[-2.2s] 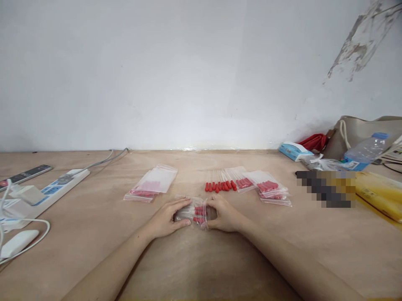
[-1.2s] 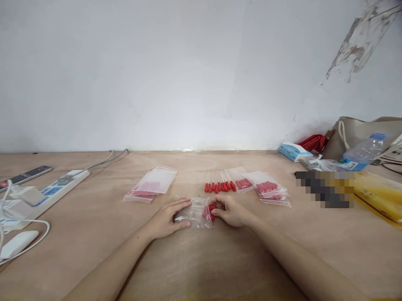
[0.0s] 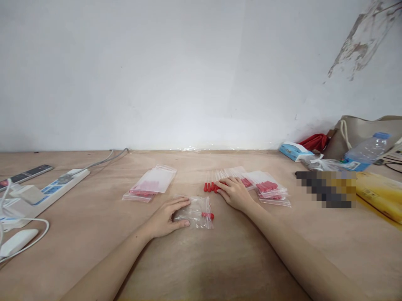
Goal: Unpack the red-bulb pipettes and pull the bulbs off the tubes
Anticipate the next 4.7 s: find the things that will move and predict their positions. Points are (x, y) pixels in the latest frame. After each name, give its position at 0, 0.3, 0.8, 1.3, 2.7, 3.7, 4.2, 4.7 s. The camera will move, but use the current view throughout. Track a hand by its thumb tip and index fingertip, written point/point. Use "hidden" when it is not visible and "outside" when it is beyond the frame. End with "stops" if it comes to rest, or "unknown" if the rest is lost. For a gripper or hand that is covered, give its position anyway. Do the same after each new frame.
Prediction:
clear zip bag: (192, 212) (192, 212) (191, 212) (191, 213) (192, 214) (195, 187) (161, 175) (160, 176)
red-bulb pipette: (206, 215) (206, 215) (228, 190) (220, 176) hidden hidden hidden hidden
right hand: (220, 189)/(215, 185) (215, 209)/(217, 209) (232, 191)/(231, 190) (219, 178)/(220, 177) (209, 204)/(205, 198) (214, 188)/(218, 190) (174, 179)/(173, 179) (171, 193)/(174, 192)

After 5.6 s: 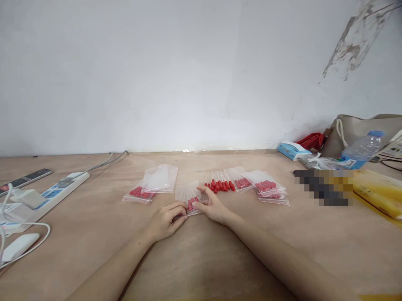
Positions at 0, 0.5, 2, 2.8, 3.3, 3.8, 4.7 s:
clear zip bag: (188, 199) (190, 203) (191, 202) (189, 204) (197, 219) stops
left hand: (185, 217)/(185, 219) (193, 221)/(198, 220) (196, 215)/(198, 215) (192, 210)/(195, 206) (193, 226)/(198, 212) (193, 223)/(195, 211) (193, 223)/(194, 211)
right hand: (194, 205)/(197, 189) (207, 216)/(203, 219) (204, 213)/(202, 218) (205, 222)/(202, 225) (213, 211)/(208, 208) (209, 227)/(207, 207) (210, 213)/(204, 214)

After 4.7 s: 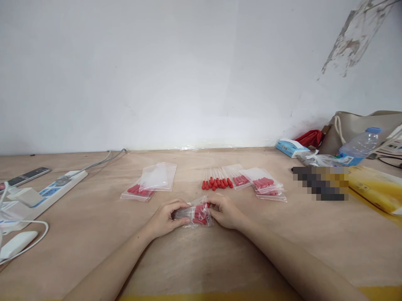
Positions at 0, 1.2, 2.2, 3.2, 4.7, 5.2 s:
pair of red-bulb pipettes: (202, 209) (198, 179) (195, 183) stops
bunch of red-bulb pipettes: hidden (197, 214) (197, 214) (214, 203) (212, 181) (212, 180)
right hand: (207, 210)/(201, 211) (200, 181)/(193, 177) (211, 205)/(209, 205) (215, 209)/(215, 202) (220, 191)/(214, 189) (206, 221)/(205, 216)

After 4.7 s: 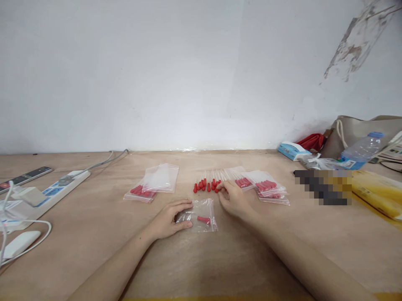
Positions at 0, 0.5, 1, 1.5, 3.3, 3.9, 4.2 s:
clear zip bag: (197, 216) (196, 214) (197, 216) (193, 218) (161, 178) stops
clear zip bag: (142, 190) (142, 190) (142, 190) (142, 190) (132, 189) (159, 221) (175, 231)
red-bulb pipette: (202, 219) (203, 217) (222, 197) (216, 176) hidden hidden hidden
left hand: (192, 224)/(195, 206) (193, 223)/(196, 204) (187, 225)/(198, 207) (190, 209)/(194, 204) (125, 177)/(119, 181) (185, 218)/(188, 214) (178, 241)/(191, 219)
right hand: (223, 193)/(217, 190) (209, 223)/(208, 218) (229, 196)/(229, 195) (217, 179)/(216, 177) (226, 198)/(223, 198) (226, 199)/(223, 200) (224, 203)/(221, 203)

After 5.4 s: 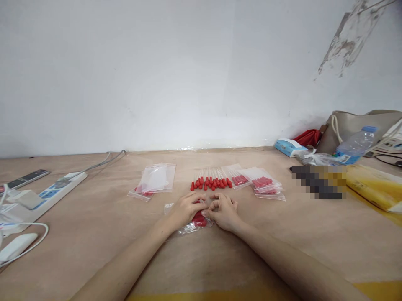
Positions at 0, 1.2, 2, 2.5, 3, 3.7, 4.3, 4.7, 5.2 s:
pair of red-bulb pipettes: hidden hidden hidden hidden hidden hidden hidden (199, 210) (207, 205)
left hand: (204, 207)/(210, 209) (200, 208)/(204, 211) (201, 209)/(202, 211) (203, 210)/(201, 211) (201, 209)/(200, 212) (193, 229)/(197, 203) (192, 226)/(196, 201) (192, 227)/(195, 203) (192, 226)/(197, 205)
right hand: (203, 210)/(208, 215) (207, 208)/(205, 210) (206, 210)/(205, 212) (206, 210)/(207, 214) (205, 212)/(207, 216) (205, 214)/(199, 209) (201, 213)/(199, 204) (201, 211)/(199, 209) (210, 201)/(210, 202)

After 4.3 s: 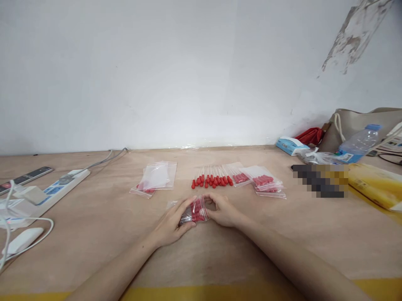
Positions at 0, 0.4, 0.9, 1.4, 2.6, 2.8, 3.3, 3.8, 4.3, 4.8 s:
pair of red-bulb pipettes: hidden (199, 207) (207, 202) (214, 166) (207, 178) hidden hidden hidden hidden hidden
bunch of red-bulb pipettes: hidden hidden (190, 213) (190, 213) (190, 213) (190, 213) (190, 213) (190, 213) (192, 216) (198, 209)
left hand: (193, 223)/(196, 198) (193, 223)/(196, 200) (193, 222)/(197, 202) (188, 222)/(193, 204) (184, 213)/(189, 203) (185, 193)/(186, 188) (195, 181)/(195, 180) (190, 215)/(193, 202) (194, 226)/(197, 202) (194, 223)/(196, 202)
right hand: (202, 210)/(200, 201) (201, 208)/(200, 207) (210, 199)/(211, 199) (218, 168)/(218, 166) (206, 186)/(206, 187) (211, 201)/(210, 203) (210, 208)/(210, 211) (206, 208)/(201, 206) (200, 221)/(199, 213) (203, 210)/(203, 208)

